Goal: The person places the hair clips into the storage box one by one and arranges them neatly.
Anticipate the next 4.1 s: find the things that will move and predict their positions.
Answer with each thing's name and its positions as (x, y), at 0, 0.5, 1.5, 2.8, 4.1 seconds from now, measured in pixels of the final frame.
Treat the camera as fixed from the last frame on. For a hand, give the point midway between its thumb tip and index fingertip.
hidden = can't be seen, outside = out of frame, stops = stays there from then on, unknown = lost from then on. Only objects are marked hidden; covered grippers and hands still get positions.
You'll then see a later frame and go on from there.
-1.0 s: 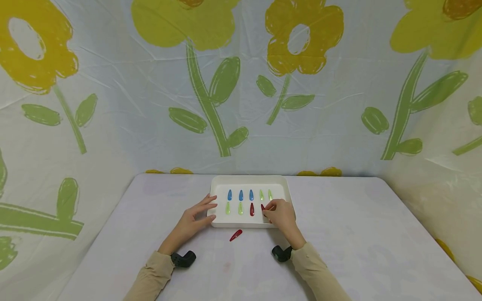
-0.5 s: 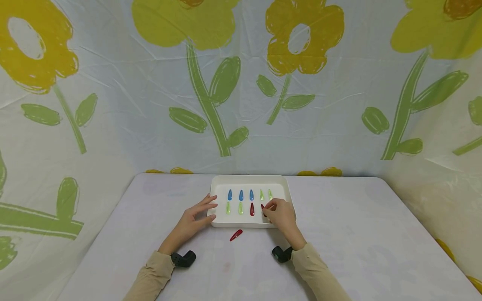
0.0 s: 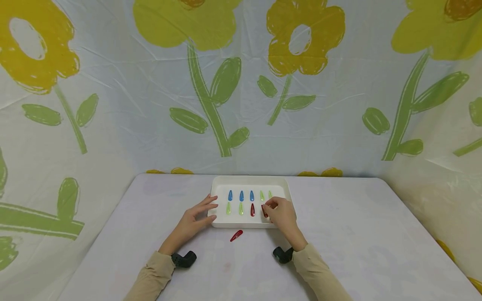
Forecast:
right hand: (266, 208) (263, 208) (245, 207) (224, 207) (233, 242)

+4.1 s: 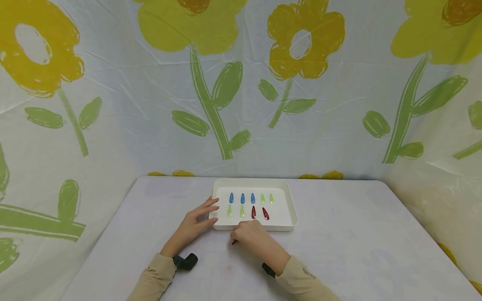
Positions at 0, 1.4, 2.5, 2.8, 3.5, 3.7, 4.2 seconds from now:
red hair clip: (235, 241) (246, 252) (255, 235) (259, 221) (271, 196) (273, 196) (274, 204)
right hand: (234, 244) (247, 254) (258, 238) (262, 225) (273, 196) (274, 196) (275, 203)

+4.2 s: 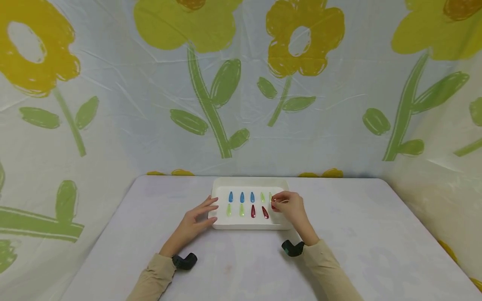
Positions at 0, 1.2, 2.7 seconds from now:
right hand: (274, 202) (275, 213) (268, 216)

